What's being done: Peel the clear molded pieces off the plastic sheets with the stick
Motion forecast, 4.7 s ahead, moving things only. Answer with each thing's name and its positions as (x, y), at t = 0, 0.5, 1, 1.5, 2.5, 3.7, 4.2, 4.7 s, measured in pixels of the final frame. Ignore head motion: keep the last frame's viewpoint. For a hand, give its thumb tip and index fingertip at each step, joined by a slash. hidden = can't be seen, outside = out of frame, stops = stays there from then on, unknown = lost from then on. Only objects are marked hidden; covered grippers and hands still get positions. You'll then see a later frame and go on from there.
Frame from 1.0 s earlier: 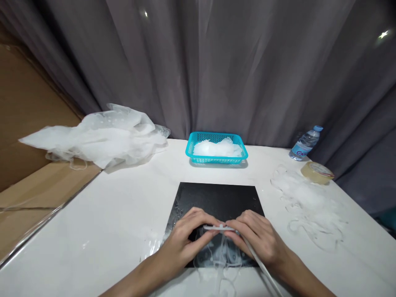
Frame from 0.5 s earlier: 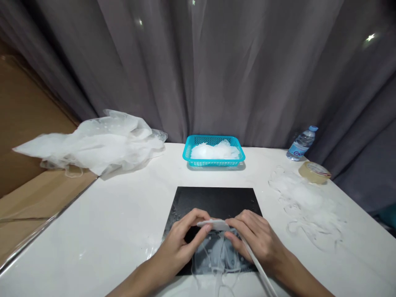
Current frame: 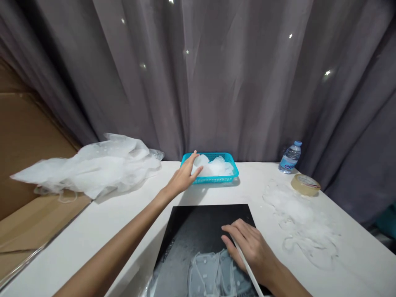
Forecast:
flat white stick: (247, 266) (249, 294) (260, 273) (260, 276) (250, 284) (239, 291) outside (241, 254)
translucent plastic sheet with stringy edges: (218, 275) (209, 283) (218, 278) (217, 276) (209, 249) (202, 246) (204, 242) (199, 248)
clear molded piece: (204, 274) (197, 277) (204, 277) (205, 273) (200, 267) (191, 261) (194, 256) (195, 245)
clear molded piece: (233, 274) (224, 282) (236, 275) (235, 275) (226, 257) (223, 248) (225, 249) (223, 264)
left hand: (203, 165)/(200, 155) outside/(206, 277) unknown
right hand: (227, 235)/(222, 231) (217, 275)/(220, 268) (230, 234)/(230, 239) (230, 235)/(230, 240) (218, 292)/(220, 290) (209, 283)/(212, 286) (203, 279)/(202, 272) (214, 237)/(211, 243)

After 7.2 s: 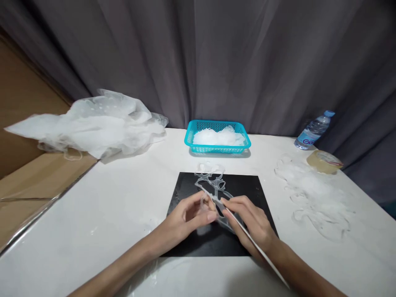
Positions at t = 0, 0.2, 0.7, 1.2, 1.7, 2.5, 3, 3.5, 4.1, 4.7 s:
flat white stick: (256, 247) (251, 249) (259, 241) (284, 197) (279, 228) (247, 258) (254, 246) (261, 244) (271, 244) (271, 246)
translucent plastic sheet with stringy edges: (215, 198) (215, 198) (219, 207) (215, 197) (215, 190) (212, 205) (218, 204) (218, 203) (217, 197) (216, 199)
clear molded piece: (212, 196) (208, 198) (217, 191) (240, 171) (210, 205) (187, 190) (204, 213) (205, 222) (209, 227) (206, 228)
clear molded piece: hidden hidden (233, 221) hidden hidden (216, 207) hidden hidden hidden hidden
left hand: (217, 212)/(215, 214) (217, 209)/(214, 217) (206, 199)/(206, 215) (204, 196)/(194, 209) (212, 208)/(210, 203) (199, 185)/(188, 193) (208, 196)/(212, 200) (218, 210)/(214, 213) (221, 216)/(217, 220) (221, 222)/(217, 226)
right hand: (230, 213)/(221, 203) (225, 217)/(218, 208) (236, 205)/(229, 197) (259, 170)/(253, 172) (241, 199)/(229, 187) (220, 214)/(223, 226) (231, 206)/(227, 215) (232, 212)/(223, 208) (227, 221)/(225, 223) (223, 231)/(226, 231)

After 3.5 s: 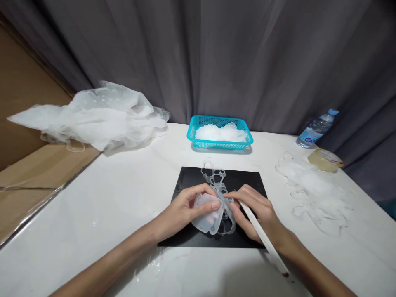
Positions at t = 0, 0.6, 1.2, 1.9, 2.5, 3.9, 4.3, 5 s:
flat white stick: (262, 235) (272, 235) (272, 237) (269, 234) (271, 236) (270, 246) (270, 244) (259, 247)
clear molded piece: (207, 214) (211, 218) (209, 220) (209, 223) (207, 228) (207, 220) (207, 222) (203, 221)
left hand: (220, 203)/(216, 206) (224, 208)/(219, 212) (224, 214)/(219, 218) (223, 214)/(220, 221) (223, 221)/(215, 226) (223, 218)/(218, 213) (223, 221)/(218, 210) (221, 225)/(211, 211)
right hand: (234, 205)/(225, 201) (229, 214)/(227, 215) (225, 223)/(228, 222) (224, 227)/(228, 226) (226, 229)/(231, 232) (223, 225)/(224, 220) (223, 225)/(224, 226) (233, 211)/(233, 218)

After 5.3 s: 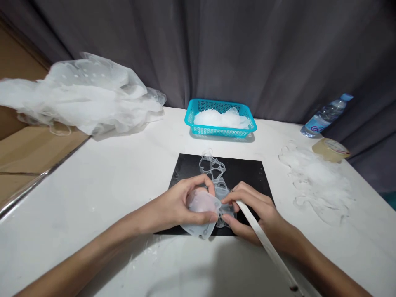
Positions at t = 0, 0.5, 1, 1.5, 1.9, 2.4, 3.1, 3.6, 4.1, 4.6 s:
flat white stick: (265, 242) (267, 240) (259, 224) (281, 238) (275, 246) (259, 253) (263, 254) (266, 257) (268, 253) (335, 165)
clear molded piece: (202, 213) (204, 214) (202, 220) (205, 212) (211, 202) (217, 206) (223, 211) (231, 215) (226, 215) (330, 151)
clear molded piece: (223, 193) (225, 193) (227, 193) (228, 203) (228, 203) (228, 203) (228, 203) (228, 203) (228, 203) (221, 207)
left hand: (220, 217)/(211, 200) (224, 215)/(214, 203) (224, 226)/(211, 210) (223, 215)/(213, 205) (221, 208)/(219, 209) (220, 211)/(219, 212) (222, 218)/(223, 217) (223, 213)/(232, 215) (223, 207)/(227, 212) (215, 198)/(204, 191)
right hand: (227, 215)/(223, 207) (222, 213)/(219, 210) (237, 189)/(234, 194) (227, 211)/(225, 209) (230, 211)/(228, 209) (234, 216)/(229, 212) (238, 219)/(233, 214) (245, 226)/(238, 216) (244, 215)/(238, 216) (338, 146)/(336, 151)

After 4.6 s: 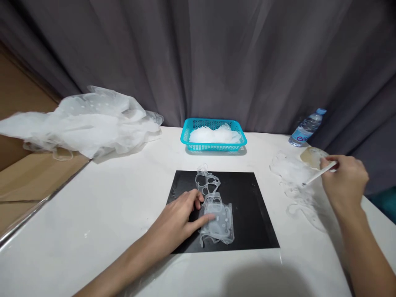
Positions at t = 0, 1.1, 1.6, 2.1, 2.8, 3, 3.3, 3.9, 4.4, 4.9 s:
flat white stick: (321, 173) (250, 210) (238, 200) (230, 202) (236, 197) (231, 201) (233, 195) (263, 201) (251, 211) (248, 223)
translucent plastic sheet with stringy edges: (214, 210) (214, 213) (214, 205) (210, 205) (215, 211) (209, 209) (207, 202) (208, 212) (204, 216) (204, 220)
clear molded piece: (218, 222) (226, 211) (232, 204) (225, 201) (229, 197) (225, 200) (224, 193) stops
left hand: (212, 212)/(202, 207) (215, 195)/(210, 202) (203, 201)/(195, 201) (198, 206)/(183, 211) (207, 201)/(205, 201) (196, 198)/(195, 198) (195, 186)/(196, 187) (216, 201)/(227, 195) (215, 202)/(227, 201) (214, 203)/(227, 203)
right hand: (319, 156)/(320, 160) (231, 194)/(232, 201) (240, 193)/(237, 198) (230, 191)/(227, 194) (236, 188)/(235, 191) (234, 190)/(231, 192) (236, 185)/(232, 189) (235, 198)/(236, 203) (227, 207)/(228, 210) (228, 209)/(227, 214)

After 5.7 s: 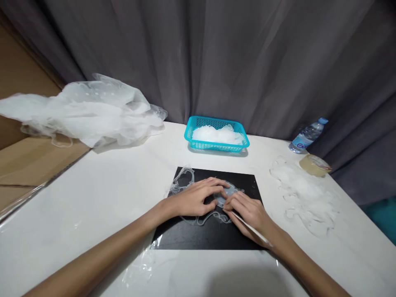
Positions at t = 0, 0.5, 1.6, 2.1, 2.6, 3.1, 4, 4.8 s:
flat white stick: (251, 229) (250, 219) (245, 231) (245, 226) (244, 228) (296, 182) (276, 206) (247, 224)
translucent plastic sheet with stringy edges: (203, 217) (204, 217) (206, 218) (217, 205) (201, 184) (211, 184) (192, 183) (195, 183)
clear molded piece: (227, 195) (227, 194) (224, 194) (225, 187) (226, 185) (259, 171) (220, 196) (216, 208)
left hand: (216, 201)/(228, 201) (217, 202)/(228, 202) (217, 202)/(231, 193) (218, 193)/(215, 198) (227, 194)/(226, 201) (219, 196)/(217, 201) (225, 194)/(214, 192) (228, 198)/(224, 203)
right hand: (230, 208)/(229, 214) (228, 209)/(229, 213) (227, 207)/(224, 207) (229, 199)/(223, 196) (229, 203)/(219, 199) (274, 161)/(269, 167) (255, 183)/(241, 178) (233, 203)/(233, 207)

